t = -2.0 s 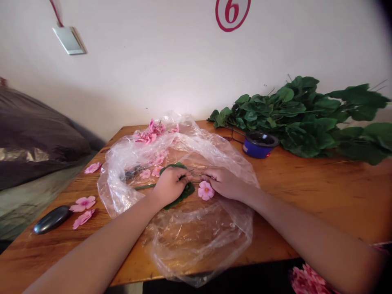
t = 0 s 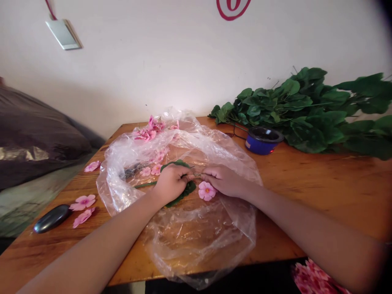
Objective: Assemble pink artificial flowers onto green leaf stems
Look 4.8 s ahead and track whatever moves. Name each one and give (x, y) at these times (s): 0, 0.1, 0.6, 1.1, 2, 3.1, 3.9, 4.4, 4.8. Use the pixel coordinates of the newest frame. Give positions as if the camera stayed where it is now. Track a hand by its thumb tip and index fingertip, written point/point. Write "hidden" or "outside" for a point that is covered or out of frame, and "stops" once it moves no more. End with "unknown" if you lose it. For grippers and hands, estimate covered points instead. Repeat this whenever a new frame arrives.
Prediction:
left hand: (191, 176)/(190, 183) (191, 176)/(191, 183) (193, 175)/(193, 179) (194, 181)/(193, 175) (194, 177)/(193, 179) (194, 177)/(192, 180) stops
right hand: (203, 176)/(206, 184) (202, 177)/(206, 185) (209, 174)/(217, 183) (214, 171)/(218, 180) (212, 177)/(220, 184) (210, 177)/(217, 185) stops

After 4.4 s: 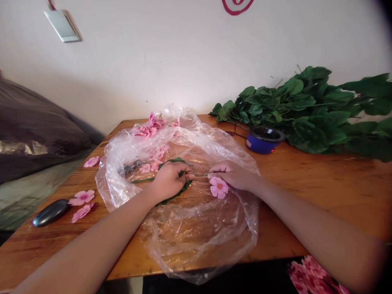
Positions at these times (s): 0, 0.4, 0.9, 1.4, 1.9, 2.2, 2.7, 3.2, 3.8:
green leaf stem with pink flowers: (189, 181) (188, 181) (188, 182) (188, 181) (187, 181) (188, 182) (187, 182) (187, 180) (179, 170)
left hand: (191, 175)/(190, 178) (192, 175)/(190, 178) (192, 175)/(190, 179) (190, 177)/(188, 182) (189, 177)/(188, 182) (189, 178)/(189, 182) (189, 178)/(189, 184) (187, 174)/(188, 179) (184, 168)/(184, 168)
right hand: (209, 176)/(217, 184) (211, 177)/(217, 185) (207, 178)/(216, 186) (207, 178)/(214, 188) (206, 181)/(212, 190) (204, 181)/(212, 190) (203, 181)/(210, 189) (212, 179)/(212, 186) (231, 138)/(230, 141)

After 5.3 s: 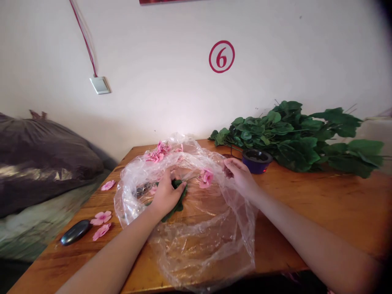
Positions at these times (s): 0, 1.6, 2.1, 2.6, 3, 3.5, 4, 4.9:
green leaf stem with pink flowers: (179, 186) (181, 187) (171, 181) stops
left hand: (182, 180)/(176, 167) (181, 177)/(178, 172) (183, 175)/(186, 176) (190, 188)/(194, 186) (192, 191)/(195, 190) (193, 192)/(195, 192) stops
right hand: (225, 161)/(225, 168) (225, 164)/(222, 165) (222, 167)/(220, 169) (219, 171)/(218, 176) (218, 173)/(217, 178) (216, 174)/(216, 179) (216, 175)/(215, 180) (214, 177)/(214, 183)

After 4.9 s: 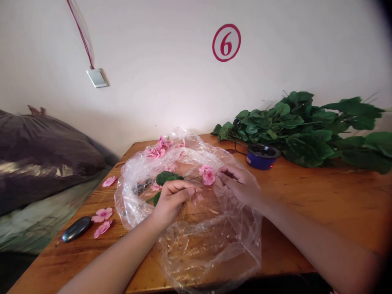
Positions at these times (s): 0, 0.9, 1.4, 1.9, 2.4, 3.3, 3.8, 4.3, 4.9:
green leaf stem with pink flowers: (172, 178) (172, 178) (172, 178) (172, 178) (183, 189) (189, 194) (191, 196) (192, 196) (192, 200)
left hand: (197, 190)/(200, 192) (200, 193)/(201, 193) (185, 175)/(187, 180) (173, 166)/(173, 166) (184, 179)/(186, 182) (193, 188)/(192, 190) (196, 189)/(195, 190) (197, 189)/(197, 195) (199, 193)/(197, 198)
right hand: (218, 173)/(218, 180) (217, 175)/(215, 180) (218, 176)/(214, 179) (218, 175)/(217, 177) (218, 177)/(217, 178) (221, 167)/(222, 172) (222, 167)/(223, 172) (220, 170)/(220, 173) (219, 172)/(220, 175)

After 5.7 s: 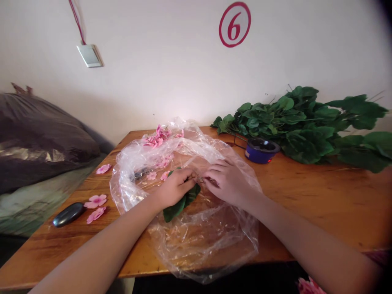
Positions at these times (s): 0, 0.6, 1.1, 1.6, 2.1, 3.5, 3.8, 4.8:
left hand: (197, 179)/(197, 185) (198, 180)/(197, 185) (198, 181)/(189, 188) (200, 181)/(189, 188) (198, 180)/(196, 187) (200, 181)/(191, 189) (197, 179)/(197, 188) (201, 182)/(193, 187)

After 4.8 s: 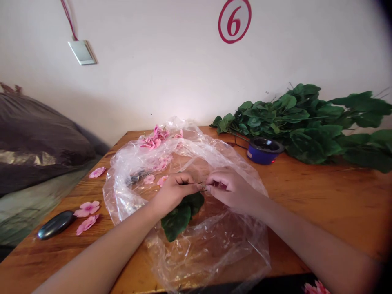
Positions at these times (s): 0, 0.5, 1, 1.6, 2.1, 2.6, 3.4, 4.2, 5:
left hand: (203, 186)/(194, 192) (203, 188)/(192, 194) (202, 185)/(199, 192) (201, 187)/(200, 194) (202, 188)/(200, 197) (205, 189)/(200, 199) (199, 183)/(197, 192) (202, 191)/(199, 197) (202, 192)/(198, 196)
right hand: (208, 186)/(208, 191) (209, 187)/(210, 193) (208, 182)/(210, 190) (209, 182)/(215, 193) (208, 184)/(215, 194) (209, 185)/(218, 197) (209, 185)/(207, 187) (201, 191)/(203, 189) (200, 192)/(204, 191)

